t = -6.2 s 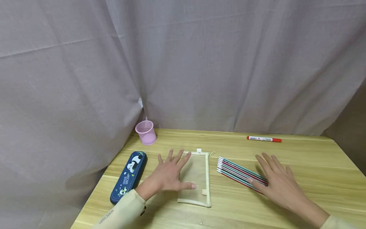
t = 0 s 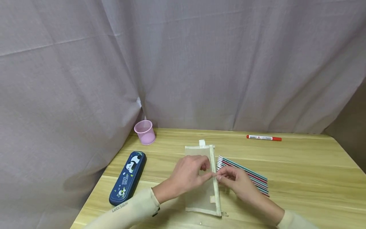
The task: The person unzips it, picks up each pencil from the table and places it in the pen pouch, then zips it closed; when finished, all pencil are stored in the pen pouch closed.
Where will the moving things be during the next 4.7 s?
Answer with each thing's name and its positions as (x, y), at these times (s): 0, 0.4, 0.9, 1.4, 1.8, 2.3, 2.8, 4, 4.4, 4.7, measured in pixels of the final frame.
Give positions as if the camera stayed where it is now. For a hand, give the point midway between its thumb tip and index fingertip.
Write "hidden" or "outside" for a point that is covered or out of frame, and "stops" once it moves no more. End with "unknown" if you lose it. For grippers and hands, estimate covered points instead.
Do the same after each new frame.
cream mesh zipper pen pouch: (202, 181) (204, 183) (205, 181) (204, 182) (203, 186) (203, 190) (200, 189) (197, 188) stops
teal striped pencil: (244, 167) (244, 167) (244, 167) (244, 167) (244, 167) (244, 167) (244, 167) (245, 165) (245, 165) (246, 159)
left hand: (216, 170) (220, 178) (208, 171) (193, 168) (197, 174) (202, 176) stops
right hand: (222, 176) (221, 178) (224, 180) (231, 184) (228, 185) (233, 166) (245, 158) (245, 162) (245, 162) (244, 155)

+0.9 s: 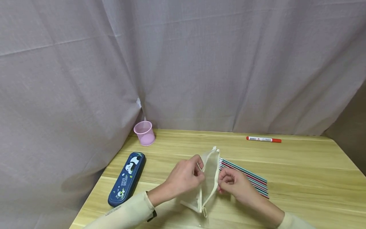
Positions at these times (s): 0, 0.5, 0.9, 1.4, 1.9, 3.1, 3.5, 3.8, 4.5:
cream mesh zipper pen pouch: (204, 183) (203, 183) (203, 187) (203, 191) (200, 191) stops
teal striped pencil: (244, 169) (244, 169) (244, 169) (244, 169) (244, 169) (245, 167) (245, 166) (245, 160) (227, 159)
left hand: (207, 172) (193, 169) (196, 175) (202, 177) stops
right hand: (223, 182) (231, 186) (227, 186) (232, 167) (245, 160) (245, 163) (245, 163) (244, 156) (232, 154)

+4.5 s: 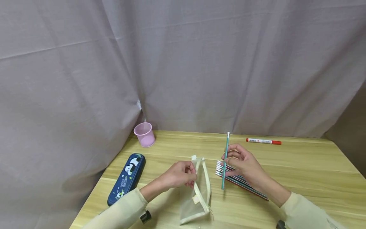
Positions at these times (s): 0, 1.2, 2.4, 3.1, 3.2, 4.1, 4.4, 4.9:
teal striped pencil: (225, 161) (205, 183) (202, 188) (201, 188) (200, 188) (201, 190) stops
right hand: (230, 156) (210, 177) (228, 161) (246, 166) stops

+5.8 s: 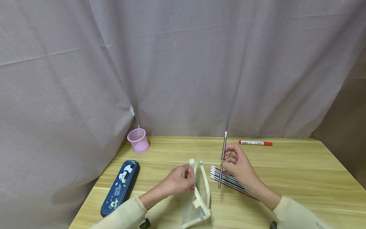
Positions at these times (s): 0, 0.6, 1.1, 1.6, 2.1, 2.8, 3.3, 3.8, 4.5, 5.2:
teal striped pencil: (198, 195) (191, 198) (185, 200) (183, 200) (186, 202) (185, 201) (184, 200) (183, 200) stops
black striped pencil: (222, 160) (206, 179) (203, 185) (202, 188) hidden hidden hidden hidden hidden hidden
right hand: (228, 157) (211, 176) (208, 181) (206, 182) (206, 183) (220, 167) (232, 163) (236, 167) (235, 170) (235, 170)

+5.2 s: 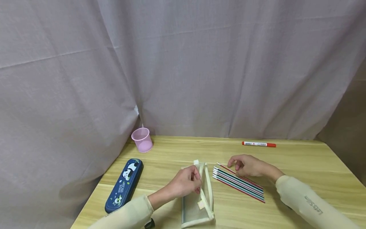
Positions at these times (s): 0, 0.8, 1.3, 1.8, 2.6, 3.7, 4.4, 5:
teal striped pencil: (184, 200) (181, 200) (183, 199) (183, 198) (186, 198) (190, 199) stops
red striped pencil: (240, 176) (239, 170) (228, 166) (217, 168) (207, 183) (203, 186) (201, 183) (201, 182)
right hand: (238, 170) (235, 165) (228, 160) (222, 162) (211, 176) (230, 164) (239, 169) (238, 173)

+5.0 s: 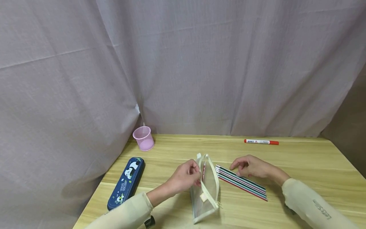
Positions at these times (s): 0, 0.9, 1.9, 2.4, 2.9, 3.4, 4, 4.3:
black striped pencil: (241, 177) (242, 175) (219, 168) (212, 180) (209, 183) hidden hidden hidden
right hand: (240, 172) (240, 169) (225, 160) (216, 173) (213, 178) (223, 169) (241, 167) (242, 171)

